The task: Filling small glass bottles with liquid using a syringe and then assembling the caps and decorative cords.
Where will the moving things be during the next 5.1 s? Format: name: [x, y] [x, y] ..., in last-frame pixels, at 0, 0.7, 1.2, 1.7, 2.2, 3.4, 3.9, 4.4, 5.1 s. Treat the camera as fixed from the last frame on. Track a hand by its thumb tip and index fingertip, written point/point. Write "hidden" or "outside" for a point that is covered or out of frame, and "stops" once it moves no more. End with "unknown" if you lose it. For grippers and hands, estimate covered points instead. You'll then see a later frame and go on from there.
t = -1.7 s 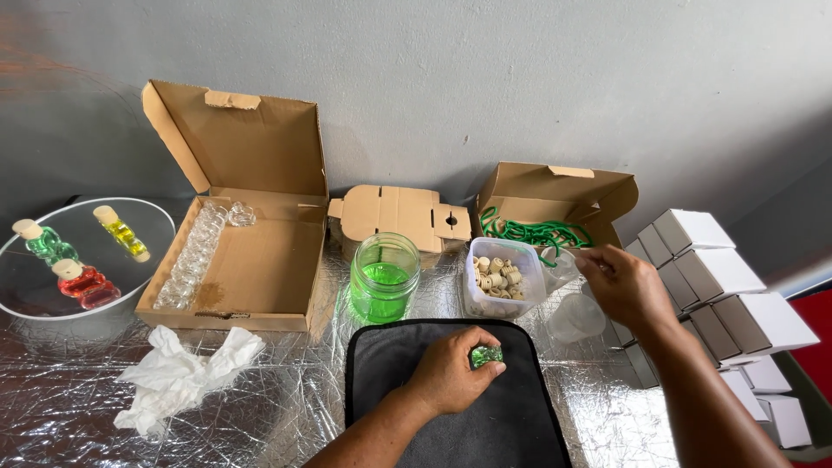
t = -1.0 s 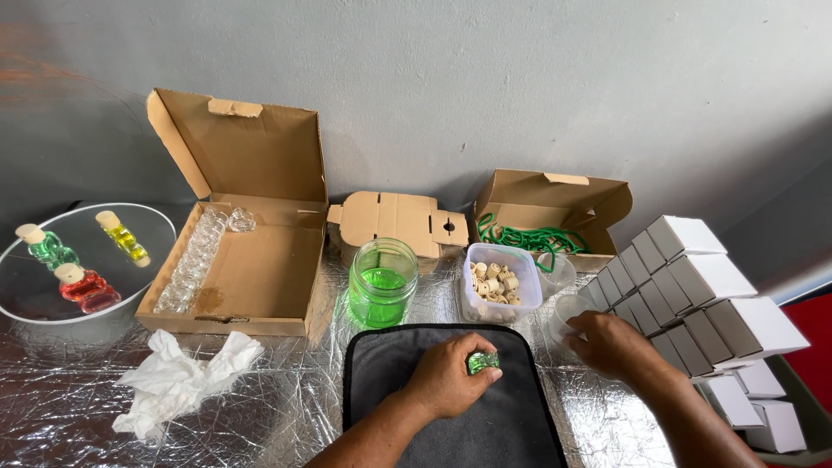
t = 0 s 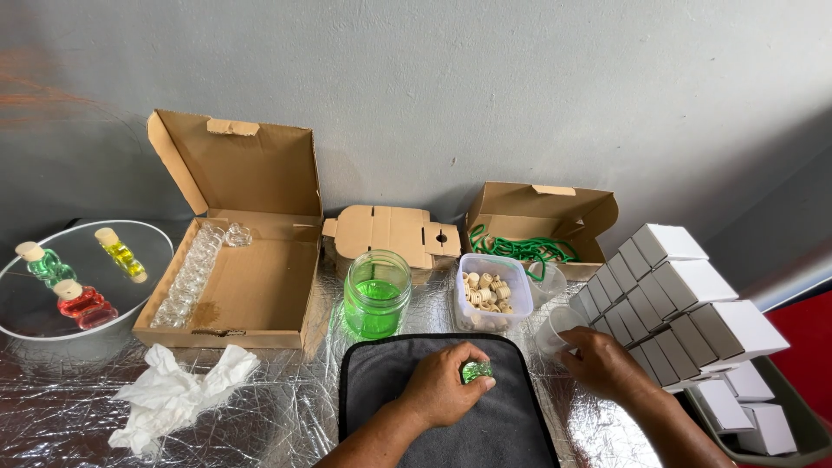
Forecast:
small glass bottle of green liquid: [476, 372] [475, 372] [475, 372] [475, 372] [472, 374] [468, 374] [468, 374] [470, 363] [451, 351]
left hand: [489, 381]/[485, 364] [489, 381]/[484, 365] [488, 381]/[483, 364] [491, 383]/[486, 365] [486, 385]/[473, 373] [481, 385]/[472, 374] [480, 386]/[470, 375] [485, 372]/[474, 366] [448, 318]/[473, 340]
right hand: [559, 354]/[555, 347] [552, 343]/[563, 363] [560, 343]/[552, 330] [544, 354]/[539, 336] [484, 368]/[476, 363] [476, 368]/[473, 370] [474, 367]/[474, 368] [488, 344]/[476, 347] [481, 382]/[480, 367]

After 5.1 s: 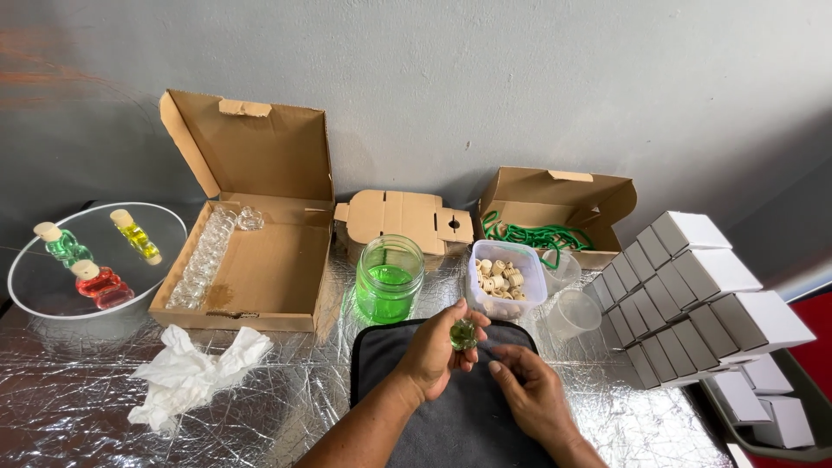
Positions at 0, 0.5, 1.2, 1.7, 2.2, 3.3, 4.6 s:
small glass bottle of green liquid: [463, 334] [463, 335] [470, 327] [488, 363] [484, 361] [477, 368] [477, 368]
wooden bottle cap: hidden hidden hidden hidden hidden [474, 309] [494, 336]
left hand: [461, 302]/[485, 324] [460, 308]/[485, 323] [476, 314]/[478, 314] [501, 378]/[503, 357] [503, 381]/[499, 352] [480, 315]/[484, 292] [493, 347]/[504, 327]
right hand: [492, 366]/[492, 352] [498, 350]/[495, 341] [554, 249]/[552, 244] [521, 268]/[510, 259] [504, 280]/[488, 273] [489, 316]/[460, 296] [612, 263]/[602, 277]

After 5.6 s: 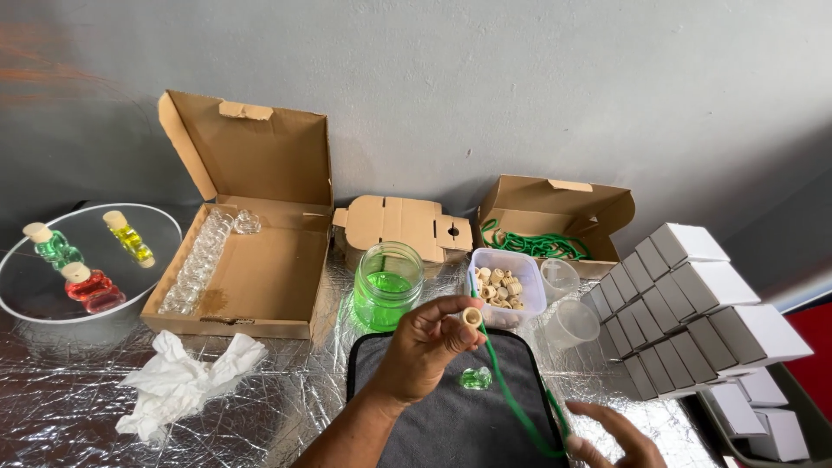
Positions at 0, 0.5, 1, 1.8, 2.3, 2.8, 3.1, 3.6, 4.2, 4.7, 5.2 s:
wooden bottle cap: [472, 317] [488, 333] [480, 323] [484, 328] [490, 334] [491, 333] [492, 334] [495, 334] [494, 338] [492, 341] [488, 345]
green cord: [511, 400] [490, 404] [505, 412] [515, 412] [515, 412] [509, 412] [507, 411] [504, 411] [506, 411] [507, 410] [501, 400]
left hand: [473, 334]/[480, 308] [493, 347]/[496, 322] [477, 330]/[488, 310] [480, 338]/[492, 313] [487, 344]/[489, 326] [488, 345]/[487, 325] [490, 347]/[489, 326] [489, 341]/[497, 327] [484, 336]/[487, 339] [480, 337]/[485, 343] [476, 343]/[477, 340]
right hand: [567, 441]/[567, 406] [502, 329]/[492, 304] [511, 334]/[503, 328] [507, 344]/[504, 341] [501, 344]/[499, 338] [504, 346]/[500, 323] [499, 346]/[498, 329] [502, 346]/[499, 324] [502, 348]/[495, 330] [501, 348]/[489, 334] [494, 353]/[483, 336]

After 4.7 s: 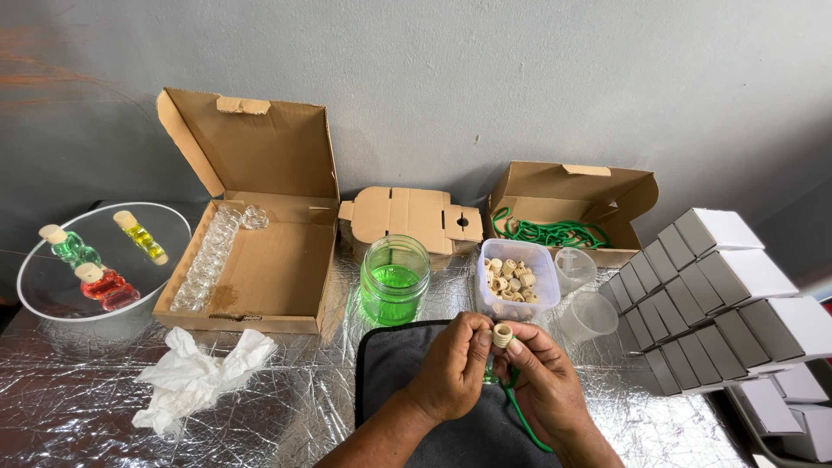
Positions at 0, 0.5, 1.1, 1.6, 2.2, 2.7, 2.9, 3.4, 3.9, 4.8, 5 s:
wooden bottle cap: [502, 335] [498, 340] [512, 333] [517, 325] [520, 317] [527, 315] [532, 312] [545, 305] [553, 304] [559, 280] [560, 267]
green cord: [517, 408] [511, 397] [521, 408] [529, 415] [542, 388] [486, 322] [481, 320] [483, 320] [481, 324] [489, 309] [525, 295]
left hand: [487, 333]/[493, 339] [484, 339]/[486, 335] [497, 332]/[501, 335] [491, 319]/[486, 321] [436, 315]/[432, 323] [398, 328]/[396, 333] [386, 333]/[382, 339] [373, 346]/[370, 354] [358, 359]/[354, 367] [364, 363]/[362, 374] [385, 349]/[382, 327]
right hand: [512, 343]/[499, 328] [504, 349]/[493, 331] [513, 347]/[508, 320] [509, 340]/[503, 311] [515, 331]/[503, 305] [522, 328]/[509, 302] [527, 324]/[515, 299] [542, 315]/[527, 296] [550, 312]/[536, 292] [557, 289]/[537, 271] [560, 275]/[534, 253]

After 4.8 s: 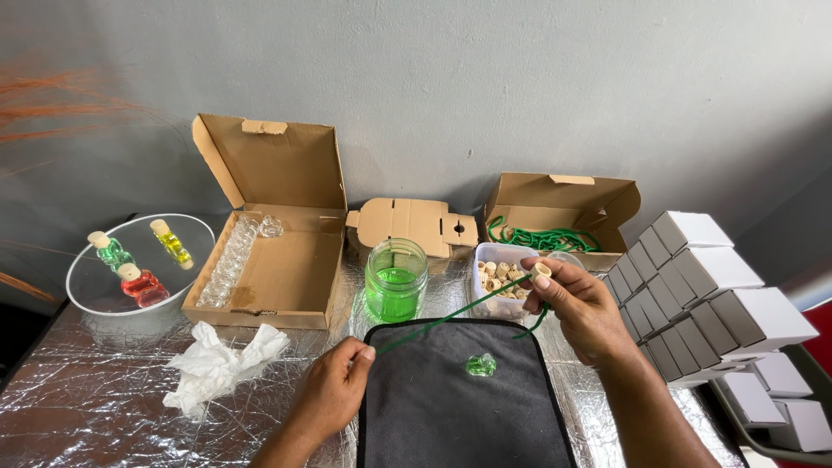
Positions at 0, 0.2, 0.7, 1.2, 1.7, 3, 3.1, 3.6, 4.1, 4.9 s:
wooden bottle cap: [541, 272] [538, 259] [511, 251] [527, 233] [567, 219] [527, 368] [524, 367] [518, 366] stops
green cord: [481, 300] [509, 283] [501, 314] [502, 256] [519, 268] [513, 330] [510, 328] [504, 324] stops
left hand: [371, 351]/[369, 363] [388, 334]/[386, 317] [488, 254]/[518, 259] [509, 277]/[512, 302] [492, 306]/[497, 330] [486, 330]/[478, 326] [483, 333]/[476, 329] [475, 328]/[481, 319] [474, 324]/[480, 310] [473, 318]/[479, 306]
right hand: [538, 280]/[522, 266] [537, 264]/[517, 247] [509, 258]/[496, 240] [528, 233]/[514, 222] [573, 220]/[560, 211] [529, 258]/[515, 259] [526, 260]/[517, 265] [530, 261]/[530, 270] [529, 260]/[528, 267] [505, 242]/[520, 261]

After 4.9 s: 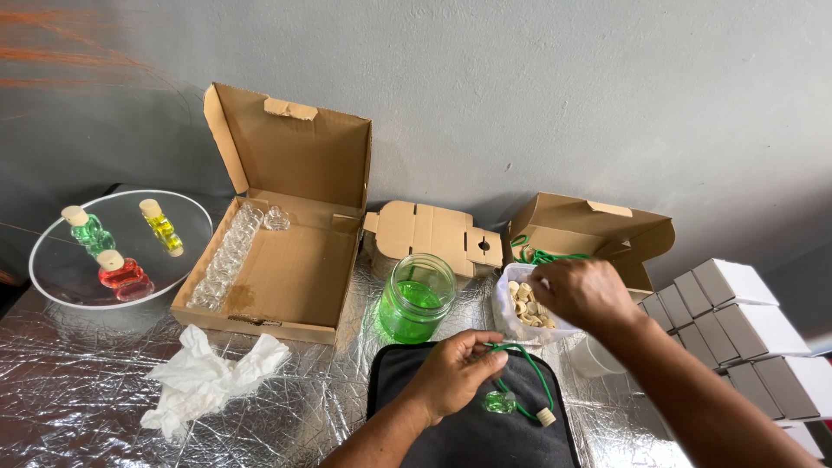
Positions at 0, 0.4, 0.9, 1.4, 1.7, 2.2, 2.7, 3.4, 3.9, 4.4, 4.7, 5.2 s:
green cord: [532, 365] [519, 399] [524, 388] [523, 385] [535, 363] [528, 404] [526, 403] [537, 366] [506, 359] [536, 368] [537, 366] hidden
small wooden bead: hidden hidden hidden [479, 339] [482, 344] [487, 347] [484, 346] [484, 345] [486, 348] [492, 355] [496, 353] [499, 355]
left hand: [503, 356]/[506, 340] [489, 337]/[502, 345] [483, 331]/[499, 339] [490, 345]/[498, 341] [494, 350]/[504, 345] [503, 356]/[509, 341] [500, 356]/[504, 335] [496, 359]/[503, 328] [498, 362]/[506, 332] [505, 369]/[514, 339] [495, 354]/[512, 334] [499, 362]/[495, 355]
right hand: [538, 271]/[551, 293] [493, 346]/[493, 339] [512, 347]/[504, 340] [526, 348]/[516, 339] [502, 356]/[495, 336] [513, 354]/[513, 355] [515, 352]/[507, 338] [515, 356]/[513, 347] [514, 363]/[507, 360] [512, 361]/[506, 361] [515, 357]/[510, 353] [509, 361]/[505, 350]

